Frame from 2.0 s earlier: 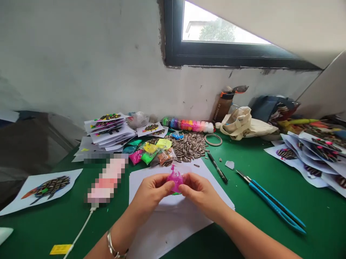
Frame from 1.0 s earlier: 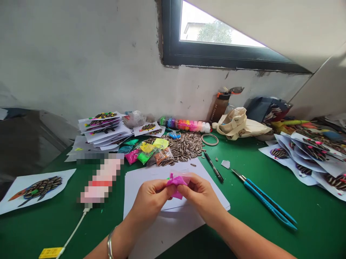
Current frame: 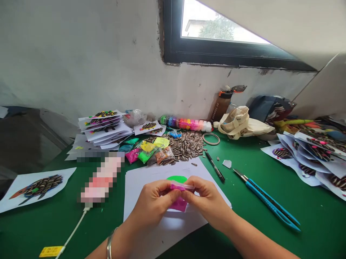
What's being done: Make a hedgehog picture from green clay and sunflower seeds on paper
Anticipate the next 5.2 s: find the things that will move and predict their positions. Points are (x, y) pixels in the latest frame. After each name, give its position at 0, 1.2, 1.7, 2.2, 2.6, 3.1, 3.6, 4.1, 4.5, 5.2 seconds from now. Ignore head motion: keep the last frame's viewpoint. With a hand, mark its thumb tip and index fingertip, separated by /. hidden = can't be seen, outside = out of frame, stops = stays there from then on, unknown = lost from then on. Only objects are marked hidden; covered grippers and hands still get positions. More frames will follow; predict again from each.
small plastic bag of magenta clay: (179, 197) (180, 201) (177, 204) (177, 215) (173, 211) (171, 210) (167, 210) (155, 197) (158, 193) (159, 197)
small piece of magenta clay: hidden hidden hidden hidden hidden hidden hidden hidden (173, 173) (171, 181)
left hand: (182, 190)/(183, 193) (183, 193)/(185, 197) (181, 193)/(181, 202) (185, 202)/(181, 208) (185, 198)/(179, 205) (183, 193)/(180, 202) (181, 194)/(176, 201) (165, 178)/(164, 185) (165, 176)/(164, 182) (167, 176)/(165, 188)
right hand: (180, 191)/(182, 196) (186, 192)/(184, 196) (187, 193)/(185, 201) (187, 207)/(188, 213) (185, 208)/(184, 198) (183, 203)/(179, 197) (180, 195)/(177, 199) (166, 185)/(165, 188) (175, 173)/(172, 172) (171, 181)/(170, 181)

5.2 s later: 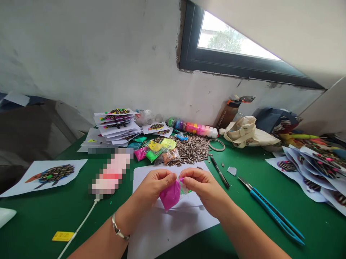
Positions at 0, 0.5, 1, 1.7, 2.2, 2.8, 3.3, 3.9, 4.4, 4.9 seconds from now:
small plastic bag of magenta clay: (170, 194) (172, 193) (175, 196) (175, 192) (179, 192) (171, 204) (168, 203) (167, 203) (170, 197) (168, 194)
left hand: (179, 174)/(174, 186) (178, 173)/(177, 180) (180, 179)/(177, 188) (179, 180)/(176, 191) (183, 187)/(183, 174) (185, 192)/(178, 195) (183, 192)/(176, 196) (181, 190)/(177, 194) (180, 181)/(179, 188) (183, 183)/(178, 189)
right hand: (182, 179)/(180, 180) (182, 181)/(181, 184) (179, 188)/(176, 192) (179, 185)/(178, 191) (181, 185)/(182, 190) (181, 191)/(180, 194) (181, 192)/(177, 194) (183, 193)/(179, 197) (183, 187)/(183, 190) (183, 181)/(183, 185)

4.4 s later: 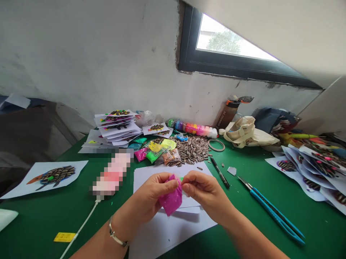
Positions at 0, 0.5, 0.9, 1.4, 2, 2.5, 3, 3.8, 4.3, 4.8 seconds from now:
small plastic bag of magenta clay: (171, 197) (169, 194) (170, 193) (166, 184) (156, 155) (154, 160) stops
small piece of magenta clay: hidden (181, 184) (184, 177) (187, 169) (189, 174) (185, 173) hidden hidden hidden (168, 190)
left hand: (181, 181)/(180, 187) (183, 183)/(179, 189) (185, 187)/(177, 191) (177, 174)/(174, 180) (159, 150)/(157, 145) (179, 166)/(177, 162) (172, 167)/(173, 167) (168, 166)/(170, 168) (166, 168)/(171, 172) (167, 173)/(172, 178)
right hand: (183, 186)/(184, 190) (183, 181)/(184, 185) (183, 187)/(181, 187) (189, 171)/(184, 169) (188, 174)/(185, 174) (185, 172)/(183, 174) (179, 177)/(182, 178) (172, 185)/(169, 190) (170, 194)/(166, 197) (175, 193)/(169, 193)

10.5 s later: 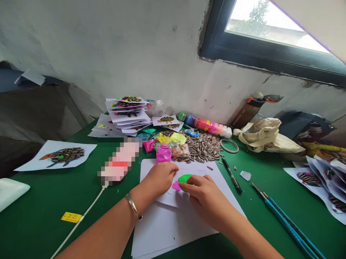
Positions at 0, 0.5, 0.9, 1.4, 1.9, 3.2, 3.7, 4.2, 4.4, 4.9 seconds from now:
right hand: (190, 192)/(179, 191) (187, 193)/(178, 190) (187, 191)/(179, 188) (184, 190)/(178, 187) (182, 191)/(174, 185) (180, 194)/(174, 192) (178, 195)/(175, 196) (182, 186)/(174, 181) (183, 187)/(174, 184) (184, 188)/(176, 189)

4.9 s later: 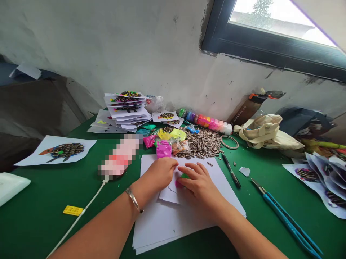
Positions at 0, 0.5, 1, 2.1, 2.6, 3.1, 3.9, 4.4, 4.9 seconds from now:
left hand: (174, 165)/(179, 170) (174, 166)/(179, 169) (175, 166)/(179, 169) (181, 191)/(188, 179) (182, 193)/(188, 178) (178, 195)/(187, 172) stops
right hand: (183, 183)/(175, 184) (193, 201)/(183, 190) (187, 203)/(180, 189) (188, 202)/(180, 188) (185, 203)/(178, 190) (187, 200)/(181, 186) (187, 192)/(183, 176) (183, 191)/(179, 176) (186, 191)/(182, 178)

